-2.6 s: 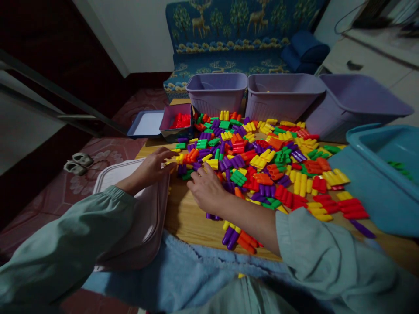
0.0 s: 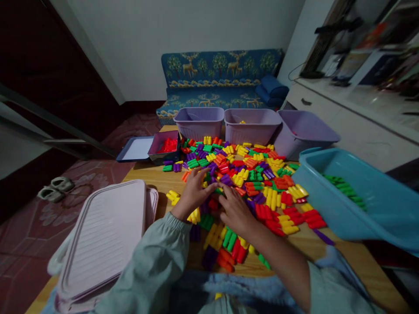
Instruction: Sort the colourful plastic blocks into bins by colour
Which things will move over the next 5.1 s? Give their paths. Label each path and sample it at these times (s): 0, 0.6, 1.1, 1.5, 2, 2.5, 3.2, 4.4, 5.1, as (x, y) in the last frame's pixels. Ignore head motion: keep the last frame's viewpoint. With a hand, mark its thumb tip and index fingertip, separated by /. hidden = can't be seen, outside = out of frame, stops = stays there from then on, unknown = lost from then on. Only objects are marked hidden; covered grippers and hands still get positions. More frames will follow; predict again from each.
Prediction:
pile of mixed colourful blocks: (236, 192) (234, 193) (231, 191) (227, 187) stops
left hand: (216, 183)/(210, 169) (214, 183)/(212, 174) (217, 187)/(212, 176) (212, 181)/(211, 172) (216, 173)/(213, 163) (213, 173)/(214, 165) (217, 201)/(220, 192) (216, 162)/(212, 168) (226, 171)/(223, 167)
right hand: (219, 209)/(213, 197) (289, 209)/(291, 195) (234, 182)/(233, 165) (226, 173)/(222, 163) (231, 170)/(228, 157) (225, 169)/(226, 163) (238, 173)/(237, 173) (228, 174)/(227, 169) (226, 170)/(224, 165)

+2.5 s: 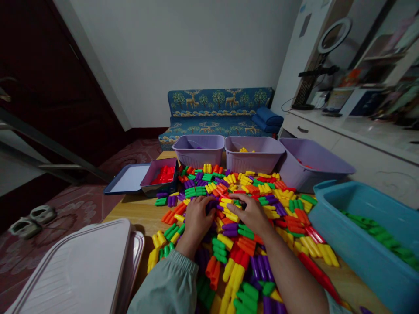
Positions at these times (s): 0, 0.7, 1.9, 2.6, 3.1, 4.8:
left hand: (213, 209)/(215, 199) (218, 254)/(222, 239) (217, 198)/(212, 204) (229, 209)/(225, 201) (232, 204)/(226, 189) (228, 202)/(225, 195)
right hand: (228, 205)/(229, 196) (243, 211)/(242, 211) (231, 211)/(230, 205) (229, 207)/(227, 200) (223, 213)/(223, 204) (393, 208)/(366, 197)

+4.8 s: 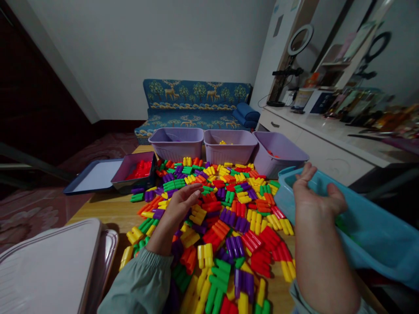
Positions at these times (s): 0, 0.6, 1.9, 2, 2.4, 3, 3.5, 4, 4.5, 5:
teal plastic bin: (357, 225) (357, 225) (357, 225) (357, 225) (357, 225) (357, 225) (357, 225) (309, 215) (312, 212) (314, 221)
bunch of green blocks: hidden hidden (205, 202) (205, 202) (203, 197) (201, 202) (300, 169) hidden hidden hidden
left hand: (203, 191)/(202, 186) (194, 193)/(194, 187) (174, 202)/(180, 187) (175, 202)/(181, 189) (181, 187)/(183, 187) (195, 194)/(195, 180) (195, 193)/(198, 185) (196, 194)/(198, 186) (196, 195)/(199, 187) (201, 204)/(204, 200)
right hand: (329, 184)/(314, 178) (232, 174)/(230, 172) (202, 204)/(199, 202) (203, 204)/(198, 202) (203, 194)/(205, 191) (198, 201)/(200, 187) (291, 166)/(301, 155) (308, 211)/(313, 211) (293, 210)/(298, 206) (273, 210)/(275, 199)

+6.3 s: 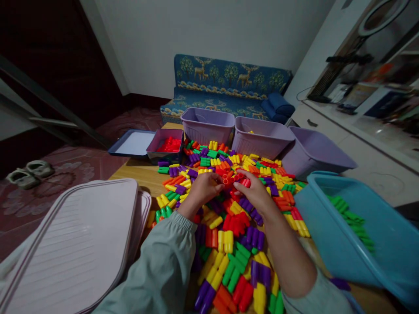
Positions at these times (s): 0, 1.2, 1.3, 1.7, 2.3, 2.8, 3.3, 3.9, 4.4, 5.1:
bunch of red blocks: (234, 181) (231, 180) (229, 175) (231, 177) (231, 183) (233, 177) (239, 175) (215, 177) stops
left hand: (222, 187)/(222, 184) (226, 177)/(223, 170) (223, 175)/(220, 168) (225, 176)/(224, 169) (225, 179)/(228, 174) (217, 181)/(221, 171) (226, 170)/(224, 164) (204, 164)/(217, 155) (210, 164)/(223, 156) (206, 165)/(219, 161)
right hand: (234, 184)/(234, 171) (233, 185)/(234, 175) (237, 181)/(239, 172) (238, 179)/(238, 174) (229, 185)/(231, 177) (237, 177)/(240, 174) (237, 177)/(242, 171) (242, 175)/(242, 169) (225, 188)/(225, 168) (244, 173)/(242, 167)

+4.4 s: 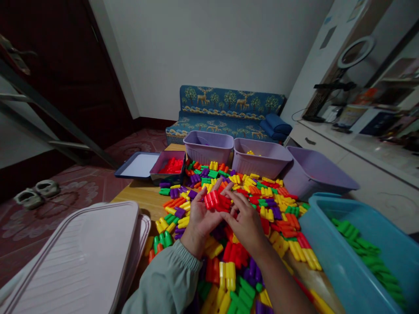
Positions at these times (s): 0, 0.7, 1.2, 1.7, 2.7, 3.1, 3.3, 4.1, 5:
bunch of red blocks: (217, 201) (217, 200) (175, 177) (178, 161) (173, 165) hidden hidden hidden hidden
bunch of red blocks: hidden hidden hidden hidden (233, 200) (244, 200) (253, 200) (235, 203) (226, 199)
left hand: (209, 187)/(222, 178) (206, 187)/(219, 182) (163, 171)/(172, 168) (174, 155)/(176, 153) (225, 199)/(228, 196) (227, 201)/(223, 205) (208, 192)/(209, 186) (221, 211)/(225, 204) (218, 190)/(230, 191)
right hand: (224, 212)/(224, 191) (243, 196)/(241, 189) (245, 195)/(242, 194) (245, 195)/(242, 193) (234, 202)/(235, 193) (241, 198)/(240, 202) (248, 196)/(247, 200) (236, 201)/(238, 195) (239, 197)/(238, 193)

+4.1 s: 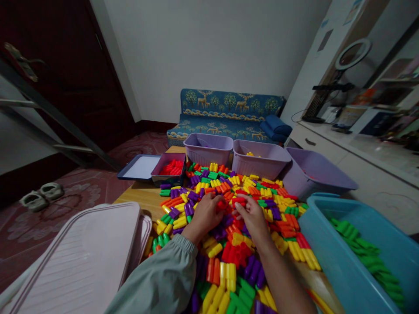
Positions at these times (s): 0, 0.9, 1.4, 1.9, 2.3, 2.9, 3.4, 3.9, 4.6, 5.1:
bunch of red blocks: (234, 203) (225, 199) (199, 192) (185, 179) (173, 168) hidden hidden hidden hidden hidden
bunch of orange blocks: hidden hidden hidden hidden hidden hidden (206, 192) (204, 192) (217, 195) (219, 199)
left hand: (220, 211)/(224, 205) (217, 191)/(229, 191) (202, 184)/(201, 183) unknown
right hand: (235, 201)/(237, 196) (237, 198)/(236, 194) (238, 199)/(236, 199) (237, 200)/(235, 200) (241, 199)/(239, 199) (237, 206)/(233, 201) (228, 202)/(225, 192) (232, 185)/(230, 188) (230, 198)/(232, 199) (231, 198)/(229, 196)

